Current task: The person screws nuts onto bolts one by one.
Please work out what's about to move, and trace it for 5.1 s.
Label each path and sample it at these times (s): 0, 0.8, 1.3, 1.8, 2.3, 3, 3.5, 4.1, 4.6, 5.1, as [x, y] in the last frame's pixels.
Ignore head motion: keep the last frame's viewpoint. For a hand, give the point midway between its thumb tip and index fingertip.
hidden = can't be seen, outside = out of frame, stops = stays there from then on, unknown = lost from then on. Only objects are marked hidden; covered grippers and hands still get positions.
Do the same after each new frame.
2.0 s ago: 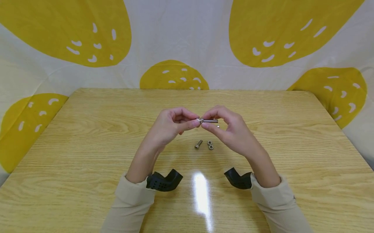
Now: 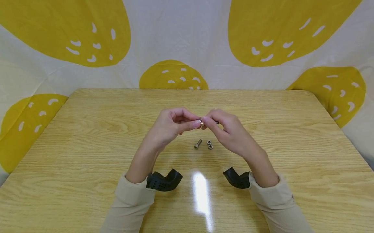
silver socket-head bolt: [205, 122] [207, 121] [198, 122] [179, 130] [182, 136] [184, 128] stops
silver hex nut: [202, 122] [200, 121] [193, 121] [176, 130] [179, 125] [185, 118] stops
silver socket-head bolt: [198, 144] [198, 144] [198, 144] [198, 144] [198, 144] [198, 144] [198, 143] [196, 142] [196, 144] [192, 132]
left hand: [199, 122] [198, 121] [191, 120] [178, 129] [178, 135] [180, 131] [196, 147] [197, 147] [195, 147] [190, 136]
right hand: [202, 125] [200, 124] [199, 120] [204, 118] [214, 120] unknown

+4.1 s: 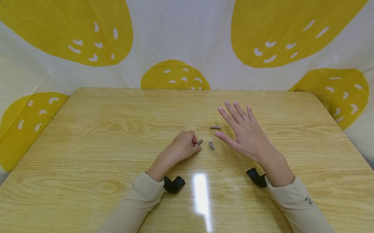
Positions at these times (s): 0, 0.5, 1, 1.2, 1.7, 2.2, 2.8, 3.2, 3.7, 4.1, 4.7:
silver socket-head bolt: [199, 143] [198, 144] [195, 133] [189, 123] [185, 116] [194, 123] [197, 122] [205, 126] stops
silver hex nut: [212, 148] [212, 148] [212, 148] [212, 148] [212, 148] [212, 142] [213, 134] [214, 126] stops
left hand: [199, 148] [197, 148] [192, 137] [185, 127] [181, 118] [188, 124] [193, 124] [200, 129] stops

